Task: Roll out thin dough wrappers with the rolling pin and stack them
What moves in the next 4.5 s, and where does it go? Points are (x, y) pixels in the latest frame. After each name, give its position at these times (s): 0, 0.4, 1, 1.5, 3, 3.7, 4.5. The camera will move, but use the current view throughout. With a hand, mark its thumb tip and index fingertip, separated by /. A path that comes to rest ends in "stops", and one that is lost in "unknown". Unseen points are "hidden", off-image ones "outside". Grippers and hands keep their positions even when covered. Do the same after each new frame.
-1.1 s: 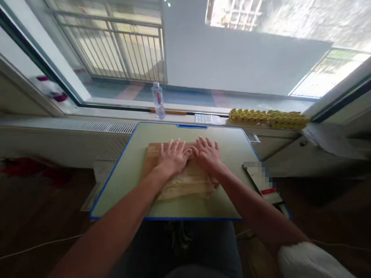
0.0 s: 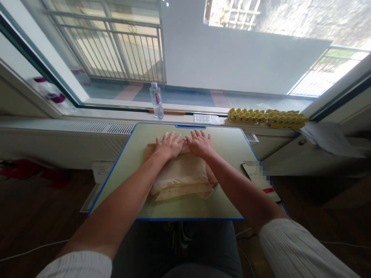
wooden rolling pin: (184, 149) (190, 171) (185, 154) (185, 162) (184, 161) (178, 151) (177, 152)
left hand: (185, 139)/(180, 135) (201, 195)/(189, 171) (186, 150)/(180, 142) (191, 166)/(182, 152) (189, 170)/(183, 155) (176, 143)/(174, 139) (175, 150)/(170, 143)
right hand: (187, 136)/(191, 130) (203, 179)/(204, 162) (189, 146)/(191, 140) (194, 153)/(195, 145) (192, 159)/(195, 148) (182, 138)/(185, 136) (180, 137)/(181, 133)

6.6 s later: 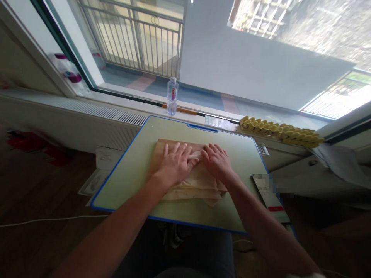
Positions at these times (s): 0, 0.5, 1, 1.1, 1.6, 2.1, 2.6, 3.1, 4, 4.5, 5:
wooden rolling pin: (193, 158) (195, 155) (194, 168) (193, 169) (199, 154) (191, 167) (188, 151) (187, 160) (192, 161) (193, 167) (194, 174)
left hand: (197, 160)/(191, 148) (198, 147)/(194, 141) (196, 175)/(190, 159) (194, 179)/(190, 161) (202, 143)/(198, 137) (195, 181)/(191, 162) (187, 141)/(185, 137) (180, 160)/(178, 151) (177, 153)/(175, 155) (177, 148)/(177, 151) (179, 155)/(179, 155)
right hand: (203, 152)/(204, 147) (205, 148)/(206, 145) (209, 180)/(211, 165) (208, 184)/(211, 168) (209, 148)/(210, 144) (204, 175)/(208, 160) (200, 145)/(203, 142) (196, 167)/(200, 155) (197, 166)/(198, 161) (201, 173)/(203, 176) (209, 185)/(209, 188)

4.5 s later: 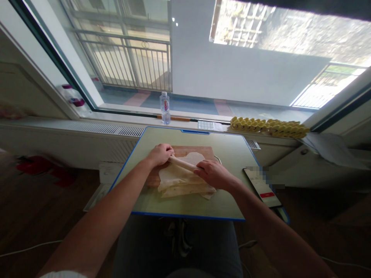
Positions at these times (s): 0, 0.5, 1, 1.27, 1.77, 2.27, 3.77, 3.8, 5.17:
wooden rolling pin: (188, 166) (189, 172) (179, 163) (179, 162) (174, 157) (174, 154) (175, 160) (175, 159) (176, 173)
left hand: (173, 151)/(173, 154) (175, 157)/(175, 157) (154, 151)/(159, 148) (170, 159)/(169, 154) (168, 155)/(167, 149) (167, 149)/(166, 145) (172, 161)/(168, 152) (172, 157)/(167, 150) (179, 196)/(174, 174)
right hand: (195, 170)/(198, 173) (201, 178)/(203, 182) (193, 167)/(191, 162) (182, 161)/(180, 156) (180, 151)/(182, 145) (176, 145)/(179, 140) (179, 155)/(182, 148) (178, 152)/(181, 146) (187, 179)/(189, 163)

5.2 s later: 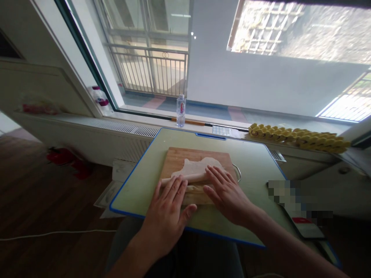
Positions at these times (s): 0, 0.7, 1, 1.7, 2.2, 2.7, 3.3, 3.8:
wooden rolling pin: (191, 178) (193, 165) (204, 167) (210, 162) (244, 167) (247, 170) (241, 163) (241, 163)
thin dough sheet: (198, 171) (198, 171) (198, 171) (198, 171) (198, 171) (198, 171) (202, 179) (203, 181)
left hand: (193, 205)/(188, 179) (185, 167)/(185, 161) (198, 169)/(198, 165) (207, 158)/(204, 152) (183, 162)/(182, 158) (187, 159)/(186, 156) (211, 158)/(213, 159) (210, 160)/(214, 159)
right hand: (203, 186)/(204, 169) (195, 168)/(196, 159) (216, 171)/(215, 166) (216, 163)/(215, 158) (244, 172)/(243, 171) (244, 168)/(244, 167) (219, 161)/(218, 163) (216, 160)/(215, 162)

